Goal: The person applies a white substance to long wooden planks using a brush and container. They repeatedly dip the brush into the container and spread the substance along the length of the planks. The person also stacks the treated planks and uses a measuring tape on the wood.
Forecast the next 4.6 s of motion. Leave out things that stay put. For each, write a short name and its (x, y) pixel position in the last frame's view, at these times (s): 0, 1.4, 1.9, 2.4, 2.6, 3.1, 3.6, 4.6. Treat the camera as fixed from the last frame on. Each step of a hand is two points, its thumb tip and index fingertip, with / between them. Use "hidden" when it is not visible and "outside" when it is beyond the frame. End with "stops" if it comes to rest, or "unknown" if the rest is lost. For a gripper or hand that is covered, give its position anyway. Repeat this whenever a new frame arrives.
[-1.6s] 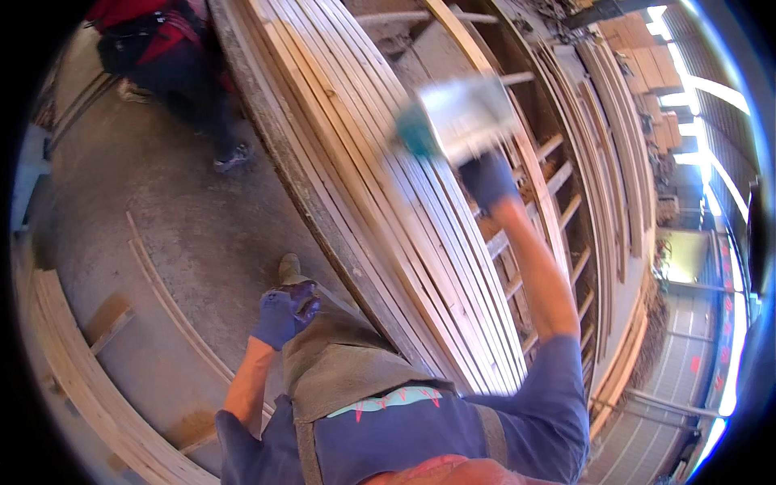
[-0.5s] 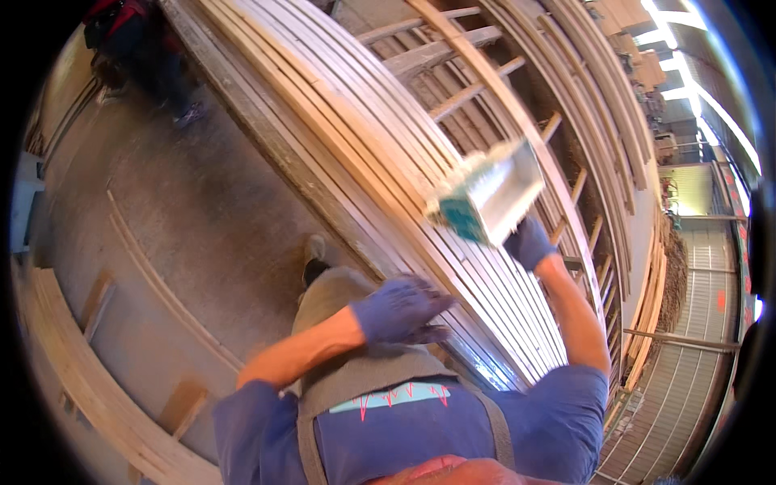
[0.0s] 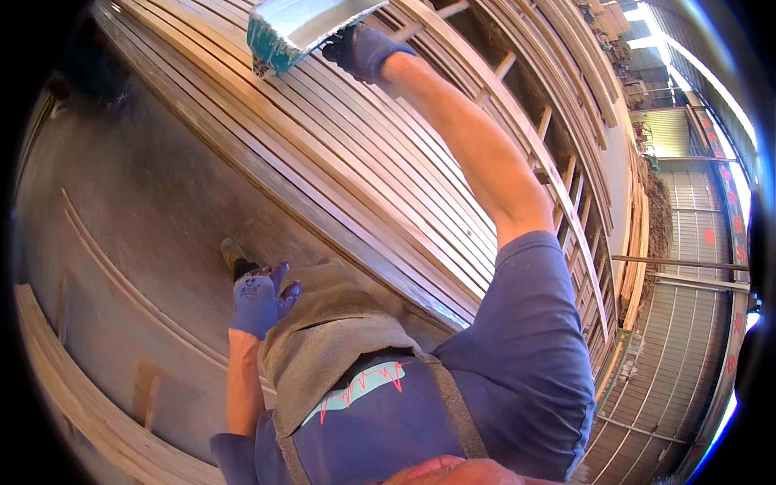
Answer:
teal and white glue roller applicator: (309, 27) (580, 346) (584, 354) (591, 370) (590, 368) (593, 375) (590, 368) (592, 380)
left hand: (295, 287)/(285, 268) (445, 411)/(444, 409) (459, 430)/(455, 427) (515, 417)/(512, 416) (567, 409)/(566, 404) (584, 391)/(585, 383) (585, 390)/(585, 382) (563, 409)/(560, 407)
right hand: (330, 50)/(338, 47) (580, 358)/(580, 352) (583, 358)/(582, 352) (590, 377)/(590, 373) (589, 373)/(589, 369) (591, 380)/(590, 376) (588, 372)/(588, 366) (590, 386)/(592, 382)

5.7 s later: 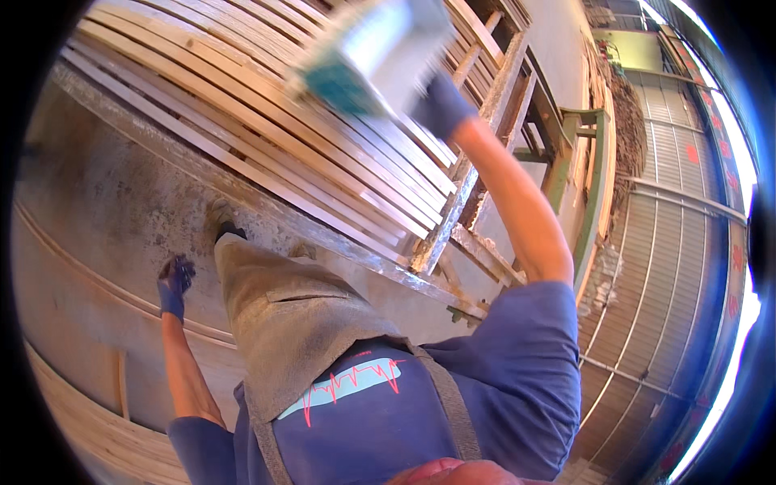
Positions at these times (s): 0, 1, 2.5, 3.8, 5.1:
teal and white glue roller applicator: (370, 55) (294, 39) (495, 202) hidden (175, 5)
left hand: (175, 256)/(183, 255) (196, 286)/(204, 288) (218, 303)/(226, 303) (62, 196)/(73, 195) (30, 206)/(35, 215)
right hand: (390, 86)/(386, 67) (318, 71)/(315, 55) (515, 219)/(502, 204) unknown

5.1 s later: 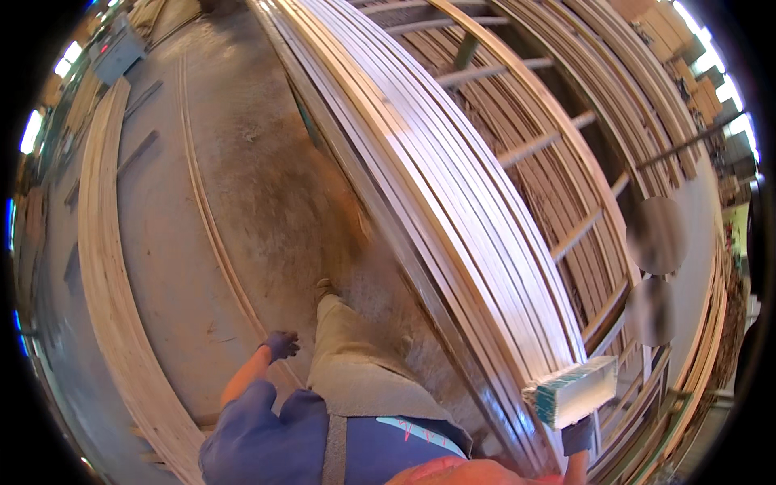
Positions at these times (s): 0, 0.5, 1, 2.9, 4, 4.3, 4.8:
teal and white glue roller applicator: (572, 390) (383, 76) outside outside outside outside outside
left hand: (296, 334)/(298, 342) (253, 262)/(257, 268) (205, 146)/(210, 152) (185, 51)/(185, 53) (178, 35)/(179, 39) (185, 28)/(186, 31) (178, 30)/(179, 33)
right hand: (562, 417)/(576, 398) (395, 95)/(400, 93) (275, 2)/(280, 1) outside outside outside outside

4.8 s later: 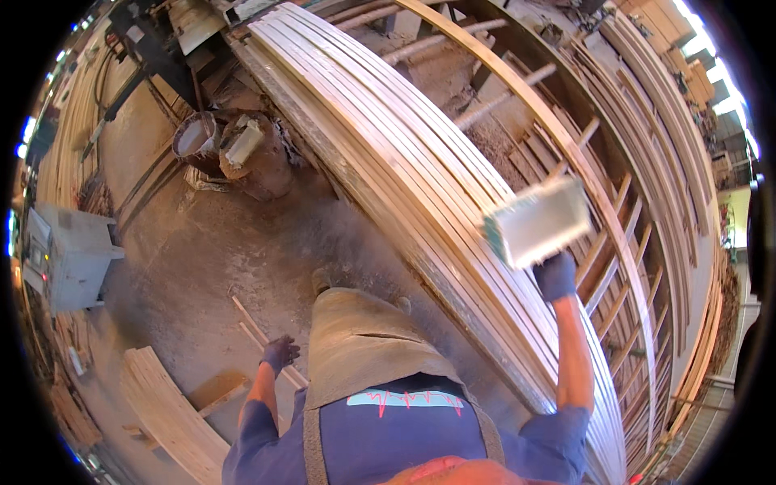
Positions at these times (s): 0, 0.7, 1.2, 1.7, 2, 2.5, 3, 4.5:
teal and white glue roller applicator: (537, 222) (420, 134) (305, 34) (258, 130) (266, 141) (234, 125) (234, 125) hidden
bunch of long glued wooden planks: (455, 152) (455, 152) (455, 152) (455, 152) (455, 152) (455, 152) (455, 152) (481, 161)
left hand: (287, 336)/(295, 340) (249, 324)/(254, 329) (221, 204)/(229, 207) (209, 294)/(219, 300) (203, 311)/(214, 318) (194, 267)/(203, 276) (196, 125)/(202, 127) outside
right hand: (533, 256)/(535, 246) (430, 164)/(435, 152) (308, 50)/(312, 51) (263, 146)/(266, 142) (270, 155)/(276, 155) (222, 129)/(229, 131) (188, 106)/(189, 105) (398, 67)/(405, 80)

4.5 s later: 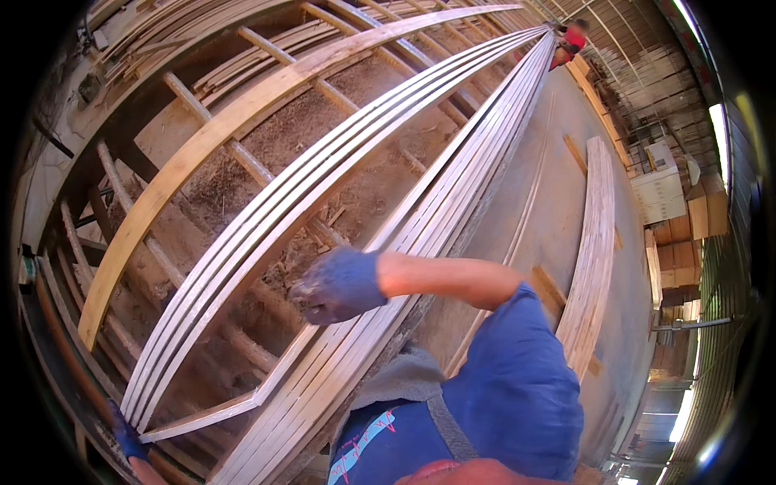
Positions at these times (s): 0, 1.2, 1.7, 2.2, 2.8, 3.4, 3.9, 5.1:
bunch of long glued wooden planks: (297, 182) (193, 281) (209, 254) (149, 216) (182, 260) (175, 323) (167, 218) (137, 191)
bunch of long glued wooden planks: (394, 285) (394, 285) (394, 285) (394, 285) (394, 285) (394, 285) (394, 285) (280, 299)
left hand: (111, 407)/(122, 399) (137, 442)/(145, 423) (128, 432)/(124, 422) (80, 346)/(84, 351) (126, 404)/(130, 408) (157, 420)/(157, 431) (157, 477)/(152, 476) (144, 452)/(143, 422)
right hand: (313, 311)/(315, 297) (251, 225)/(255, 234) (245, 215)/(248, 213) (198, 175)/(202, 176) (250, 262)/(255, 265) (289, 274)/(284, 261) (236, 194)/(229, 185) (366, 315)/(369, 307)

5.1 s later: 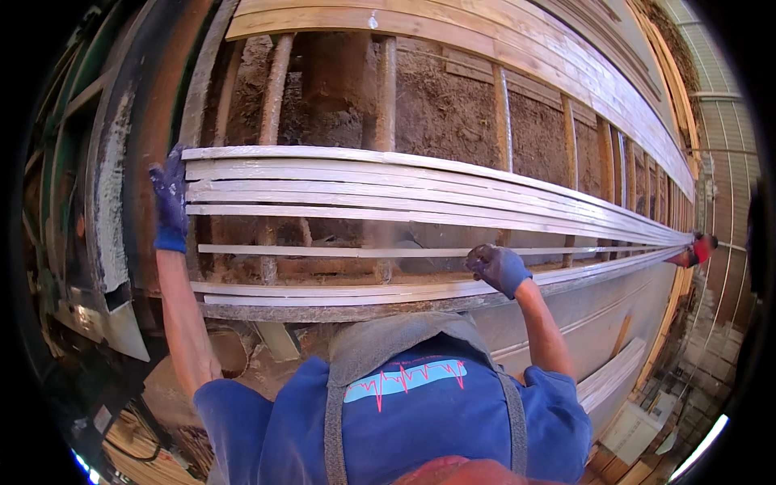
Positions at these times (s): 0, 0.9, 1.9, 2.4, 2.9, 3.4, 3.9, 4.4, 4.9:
bunch of long glued wooden planks: (424, 192) (405, 204) (432, 124) (419, 114) (415, 179) (389, 180) (392, 137) (396, 145) (410, 139)
left hand: (154, 164)/(183, 146) (162, 197)/(177, 184) (195, 80)/(224, 82) (181, 90)/(200, 91) (184, 184)/(202, 176) (189, 161)/(194, 146) (136, 152)/(189, 104) (176, 192)/(170, 173) (235, 207)/(196, 192)
right hand: (470, 266)/(473, 264) (484, 238)/(487, 236) (490, 188)/(482, 189) (498, 145)/(483, 135) (506, 223)/(490, 209) (500, 222)/(486, 213) (494, 185)/(479, 176) (485, 199)/(474, 194) (512, 200)/(500, 202)

